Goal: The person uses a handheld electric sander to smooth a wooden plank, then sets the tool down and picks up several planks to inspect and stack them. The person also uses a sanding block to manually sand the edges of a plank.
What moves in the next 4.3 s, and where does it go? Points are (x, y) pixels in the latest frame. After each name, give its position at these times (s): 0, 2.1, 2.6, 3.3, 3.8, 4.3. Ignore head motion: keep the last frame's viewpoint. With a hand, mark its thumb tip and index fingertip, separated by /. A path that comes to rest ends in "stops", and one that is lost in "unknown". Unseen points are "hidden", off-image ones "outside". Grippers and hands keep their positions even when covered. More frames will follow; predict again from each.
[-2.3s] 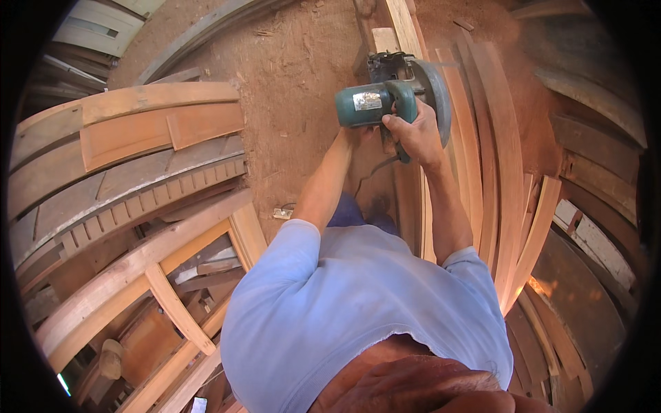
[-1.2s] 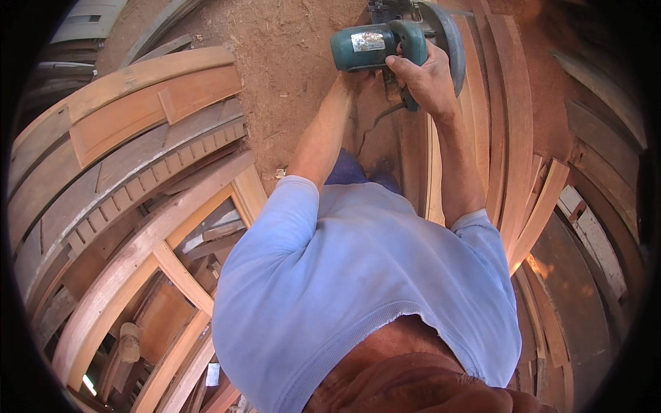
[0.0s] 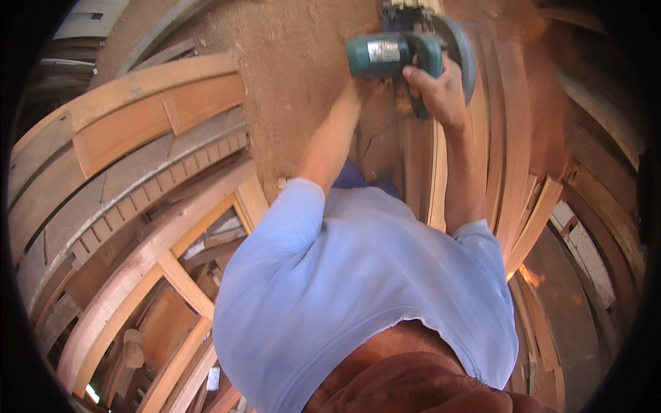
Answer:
teal circular saw: (413, 54) (404, 3) outside outside outside outside
right hand: (407, 68)/(414, 66) (397, 21)/(396, 12) (395, 3)/outside outside outside outside

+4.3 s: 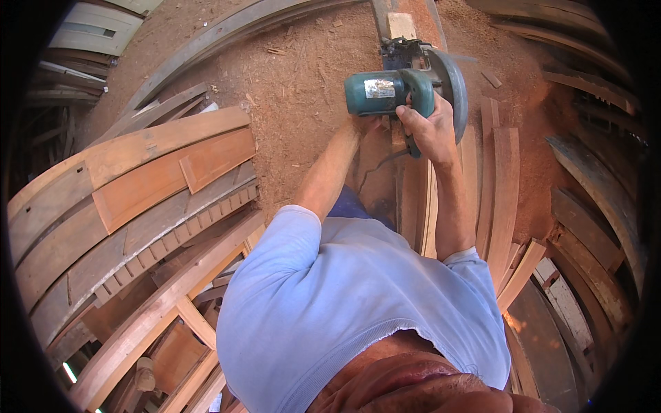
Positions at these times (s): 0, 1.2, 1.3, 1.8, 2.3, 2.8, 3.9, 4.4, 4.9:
teal circular saw: (408, 90) (405, 44) (403, 38) (345, 16) (292, 139) (277, 186) (235, 195) (261, 149) (260, 103)
right hand: (398, 105)/(407, 102) (399, 50)/(400, 47) (396, 43)/(398, 39) (317, 28)/(320, 14) (274, 170)/(277, 151) (258, 219)/(267, 210) (237, 206)/(238, 197) (260, 158)/(261, 151) (265, 121)/(260, 117)

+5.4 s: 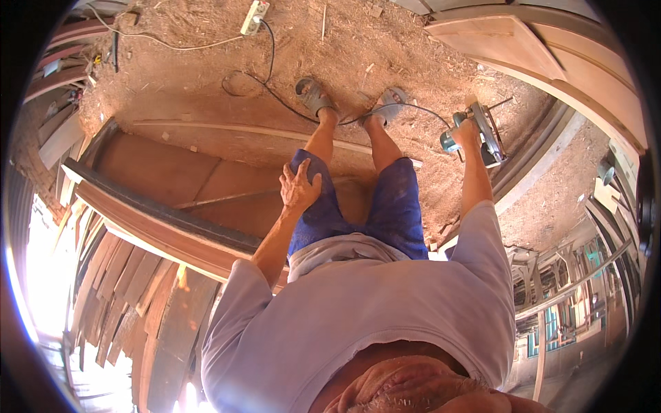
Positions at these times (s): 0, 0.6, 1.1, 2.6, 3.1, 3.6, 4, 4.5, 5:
teal circular saw: (475, 136) (440, 95) (420, 73) (405, 78) (405, 78) (405, 78) (405, 78) hidden hidden
long thin wooden strip: (284, 134) (284, 134) (284, 134) (293, 136) (255, 163) (232, 200) (219, 235) (310, 298) (330, 316)
left hand: (318, 178)/(305, 160) (311, 177)/(299, 161) (310, 182)/(298, 165) (300, 128)/(300, 133) (313, 183)/(315, 185) (321, 226)/(322, 222) (334, 255)/(332, 250) (353, 297)/(359, 279) (368, 305)/(368, 291)
right hand: (458, 131)/(462, 129) (419, 84)/(423, 83) (402, 61)/(408, 58) (354, 122)/(358, 114) (363, 127)/(369, 126) (328, 131)/(335, 133) (242, 245)/(236, 222) (240, 321)/(243, 313) (283, 341)/(288, 337)

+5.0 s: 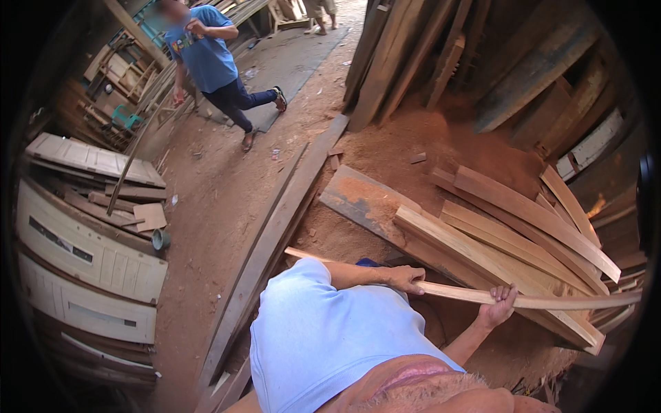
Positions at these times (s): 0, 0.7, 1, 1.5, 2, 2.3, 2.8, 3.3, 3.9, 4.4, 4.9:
long thin wooden strip: (460, 294) (506, 280) (524, 300) (583, 330) hidden hidden hidden hidden (578, 343) hidden hidden
yellow and black tape measure: (530, 390) (530, 390) (530, 390) (530, 390) (530, 390) (530, 390) (530, 390) (530, 390) (530, 390) (540, 381) (568, 366)
left hand: (422, 292)/(420, 282) (443, 285)/(434, 284) (467, 301)/(458, 300) (552, 333)/(544, 332) (601, 352)/(597, 352) unknown
right hand: (517, 287)/(512, 284) (470, 314)/(476, 312) (455, 351)/(454, 352) (557, 401)/(571, 385) unknown

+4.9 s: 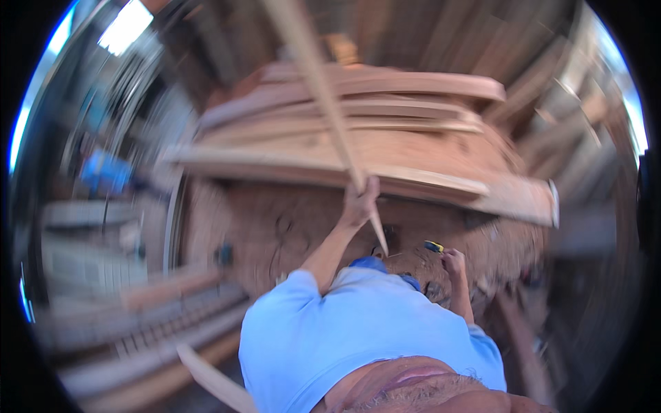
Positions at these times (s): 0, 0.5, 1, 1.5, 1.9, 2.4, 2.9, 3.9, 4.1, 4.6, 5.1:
long thin wooden strip: (341, 139) (176, 254) (135, 271) (108, 241) (101, 221) (107, 249) (101, 259) (93, 263) (93, 288) (108, 332) (114, 350)
yellow and black tape measure: (434, 247) (359, 234) (197, 195) (163, 184) (132, 182) hidden hidden hidden hidden hidden hidden
left hand: (374, 180)/(374, 189) (231, 239)/(239, 244) (187, 258)/(194, 260) (169, 265)/(176, 264) (151, 252)/(158, 249) (154, 255)/(160, 253) (139, 276)/(146, 278) (145, 300)/(150, 307) (159, 312)/(161, 320) (173, 337)/(175, 339) (177, 359)/(182, 361)
right hand: (444, 256)/(441, 254) (356, 222)/(356, 221) (200, 185)/(201, 183) (155, 175)/(156, 175) (130, 182)/(133, 180) (141, 191)/(141, 191) (171, 233)/(173, 234) (192, 216)/(194, 214) (193, 227)/(196, 225) (186, 254)/(189, 251) (191, 251)/(193, 250)

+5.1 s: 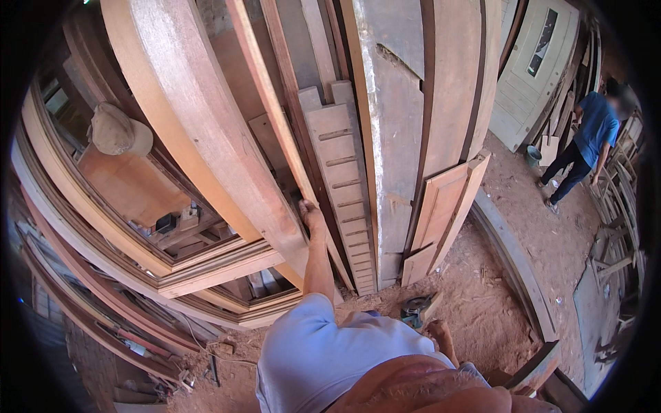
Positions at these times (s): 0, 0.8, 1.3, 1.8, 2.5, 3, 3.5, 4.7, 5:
long thin wooden strip: (284, 139) (309, 143) (352, 260) hidden hidden hidden hidden hidden hidden
left hand: (312, 198)/(311, 197) (328, 195)/(319, 188) (369, 341)/(368, 340) (357, 382)/(356, 380) (345, 391)/(344, 388) outside outside outside outside
right hand: (433, 328)/(430, 332) (436, 336)/(432, 340) (419, 407)/(389, 394) (457, 356)/(454, 357) (455, 367)/(456, 368) (354, 351)/(356, 353) (271, 384)/(274, 385) (187, 393)/(189, 392) (174, 390)/(176, 390)

